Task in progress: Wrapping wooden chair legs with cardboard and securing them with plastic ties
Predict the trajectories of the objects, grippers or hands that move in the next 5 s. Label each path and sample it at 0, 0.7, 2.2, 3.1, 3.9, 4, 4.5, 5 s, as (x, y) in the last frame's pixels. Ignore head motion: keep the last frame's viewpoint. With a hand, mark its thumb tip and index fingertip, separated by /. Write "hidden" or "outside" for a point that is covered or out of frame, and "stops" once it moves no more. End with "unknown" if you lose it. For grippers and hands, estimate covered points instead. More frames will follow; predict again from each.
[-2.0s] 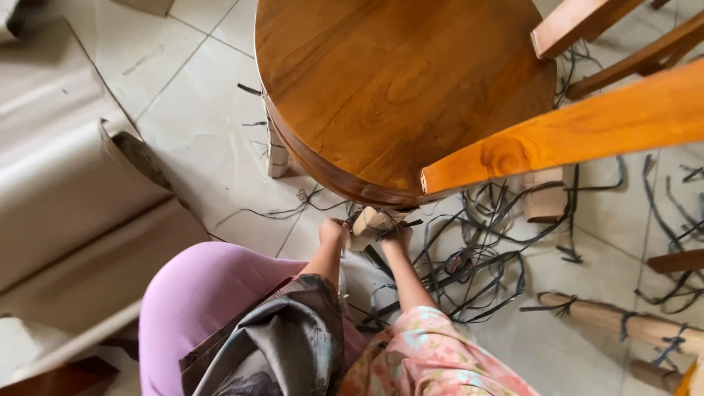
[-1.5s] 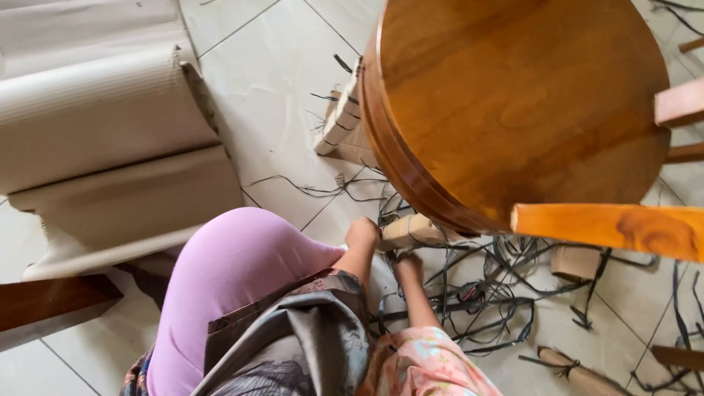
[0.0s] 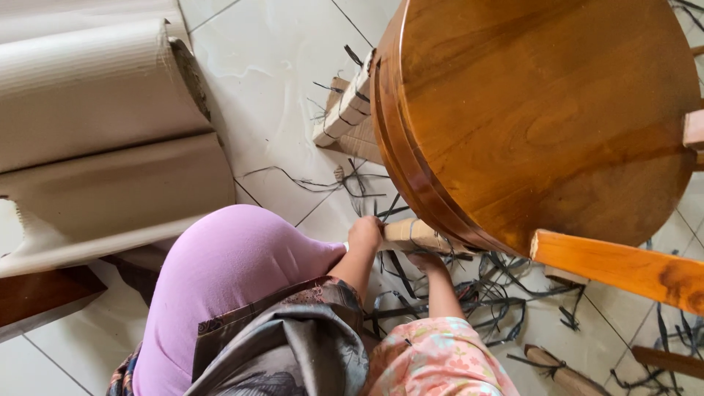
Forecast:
left hand: (378, 234)/(380, 228) (372, 238)/(366, 235) (383, 244)/(378, 248) (378, 260)/(374, 261) (369, 236)/(369, 244) (368, 238)/(374, 242) (400, 261)/(398, 261) (384, 248)/(379, 248)
right hand: (403, 254)/(411, 248) (398, 271)/(391, 263) (384, 259)/(383, 254) (386, 252)/(387, 259) (396, 257)/(395, 264) (402, 255)/(400, 263) (405, 249)/(399, 254) (400, 247)/(400, 250)

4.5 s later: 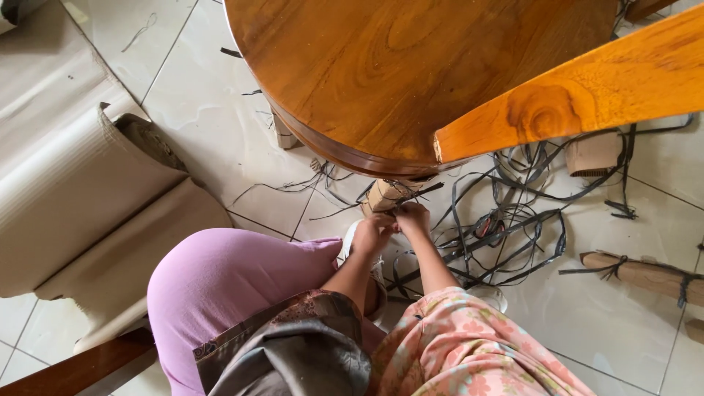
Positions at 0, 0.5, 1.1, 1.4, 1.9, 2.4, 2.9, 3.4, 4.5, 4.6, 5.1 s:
black plastic tie strip: (394, 217) (386, 217) (382, 213) (378, 216) (378, 214) (376, 213) (372, 219) (370, 220) (371, 217) (372, 218) (377, 218)
left hand: (395, 225)/(393, 226) (383, 219)/(379, 221) (376, 209)/(367, 217) (376, 215)/(371, 216) (373, 217)/(370, 217) (373, 216)/(368, 215) (369, 219)/(365, 217) (368, 220)/(365, 219) (366, 218)/(367, 222) stops
right hand: (397, 212)/(397, 219) (389, 213)/(392, 214) (382, 218)/(383, 224) (382, 217)/(383, 215) (381, 213)/(387, 205) (377, 216)/(381, 210) (371, 217)/(376, 216) (372, 218)/(376, 216) (371, 221)/(371, 214) (372, 221)/(371, 215) (384, 210)/(394, 205)

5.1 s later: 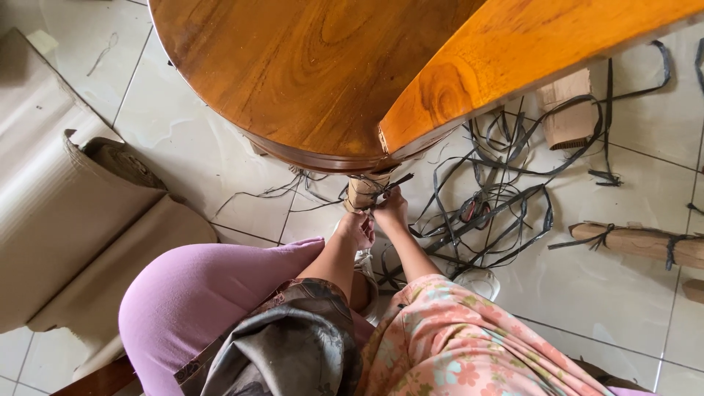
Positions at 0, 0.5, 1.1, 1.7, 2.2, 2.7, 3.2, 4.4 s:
round-seat wooden chair: (337, 48) (337, 48) (337, 48) (337, 48) (337, 48) (337, 48) (377, 19) (350, 24)
black plastic tie strip: (370, 211) (375, 213) (373, 212) (363, 209) (373, 208) (411, 227) (402, 218) (402, 218)
tangle of black plastic strapping: (495, 196) (495, 196) (495, 196) (495, 196) (504, 239) (501, 232) (504, 224) (484, 210)
scissors: (475, 207) (475, 207) (475, 207) (486, 234) (476, 241) (487, 238) (478, 230) (485, 196)
left hand: (361, 212)/(365, 215) (363, 210)/(362, 211) (396, 232)/(395, 233) (381, 237)/(382, 235) (392, 236)/(392, 234) (419, 216)/(397, 211) (427, 182)/(391, 164) (408, 164)/(390, 147)
right hand: (376, 203)/(386, 196) (383, 209)/(393, 203) (443, 227)/(446, 224) (457, 237)/(460, 237) (465, 248)/(479, 243) (479, 237)/(490, 238) (470, 232)/(483, 241) (483, 207)/(493, 205)

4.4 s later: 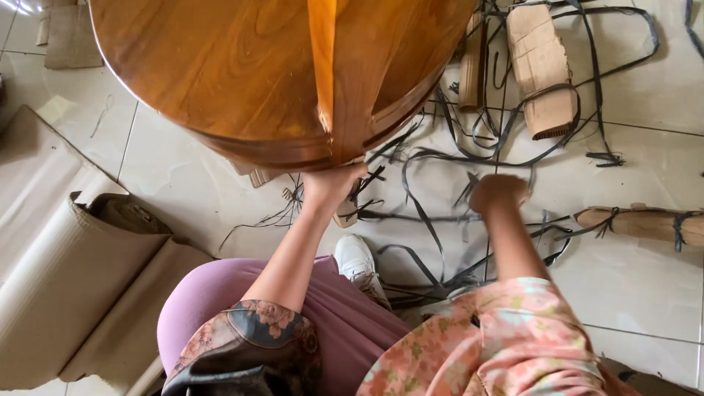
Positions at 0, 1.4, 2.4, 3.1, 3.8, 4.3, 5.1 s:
round-seat wooden chair: (280, 49) (280, 63) (252, 37) (214, 43) (214, 45) (216, 62) (215, 84)
tangle of black plastic strapping: (473, 204) (462, 195) (480, 207) (523, 195) stops
scissors: (475, 189) (456, 197) (380, 229) (436, 198) (369, 205) (400, 202) (443, 204)
left hand: (369, 171)/(349, 156) (377, 160)/(351, 143) (316, 185)/(300, 167) (260, 214)/(245, 174) (322, 163)/(313, 154) (316, 201)/(306, 176) (333, 203)/(316, 182)
right hand: (478, 200)/(490, 197) (454, 220)/(460, 224) (391, 240)/(400, 233) (427, 219)/(443, 225) (378, 226)/(390, 219) (404, 212)/(416, 210) (441, 230)/(446, 222)

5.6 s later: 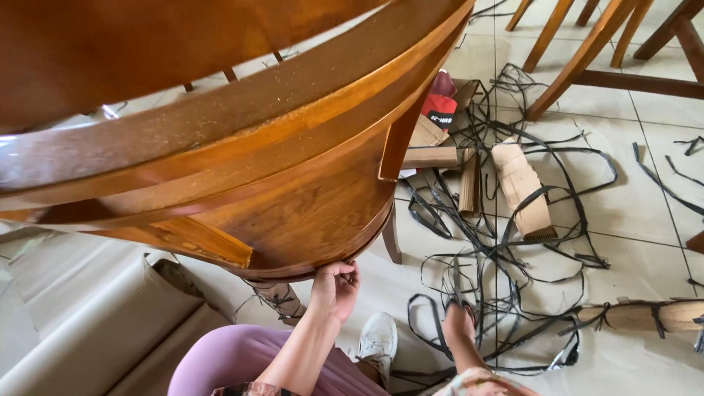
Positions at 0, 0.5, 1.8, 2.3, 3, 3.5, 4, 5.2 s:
round-seat wooden chair: (286, 192) (301, 196) (319, 182) (289, 185) (281, 186) (280, 195) (278, 193) (348, 179)
scissors: (456, 299) hidden hidden (439, 318) stops
left hand: (346, 269)/(343, 258) (311, 274)/(309, 275) (224, 232)/(277, 223) (208, 208)/(256, 209) (203, 192)/(247, 193) (203, 193)/(248, 195) (238, 229)/(243, 229) (438, 385)/(430, 362)
right hand: (449, 312)/(450, 313) (421, 180)/(417, 170) (412, 188)/(436, 175) (350, 194)/(378, 197) (319, 190)/(347, 198) (315, 192)/(346, 206) (317, 215)/(358, 200) (416, 312)/(416, 308)

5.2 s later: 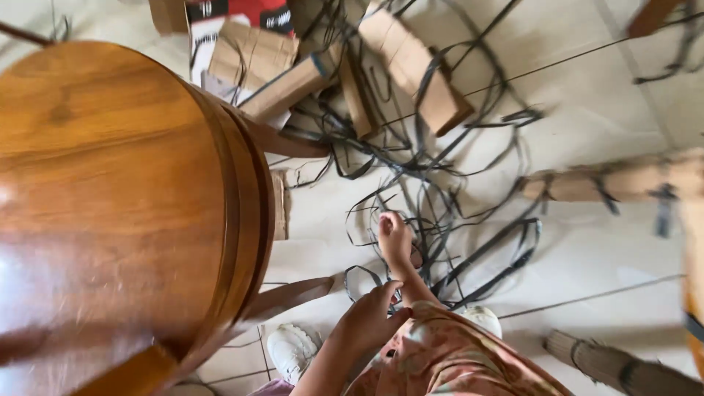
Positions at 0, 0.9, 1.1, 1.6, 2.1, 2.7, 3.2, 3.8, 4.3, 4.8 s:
folded cardboard with blue edge: (284, 90) (284, 90) (284, 90) (284, 90) (284, 90) (269, 111) (315, 132) (411, 201) (418, 214) (416, 222)
narrow folded cardboard strip: (354, 90) (354, 90) (354, 90) (375, 110) (342, 100) stops
left hand: (407, 315)/(397, 287) (378, 299)/(371, 284) (377, 302)/(373, 294) (369, 315)/(365, 292) (405, 263)/(337, 273) (390, 290)/(344, 293) (396, 306)/(349, 299) (423, 311)/(360, 308) (413, 271)/(385, 245) (435, 276)/(424, 261)
right hand: (382, 223)/(381, 218) (355, 192)/(363, 178) (351, 180)/(365, 165) (382, 193)/(385, 192) (382, 211)/(386, 207) (325, 157)/(355, 141) (394, 167)/(408, 178) (487, 219)/(506, 240) (478, 249)/(487, 272) (431, 252)/(439, 263)

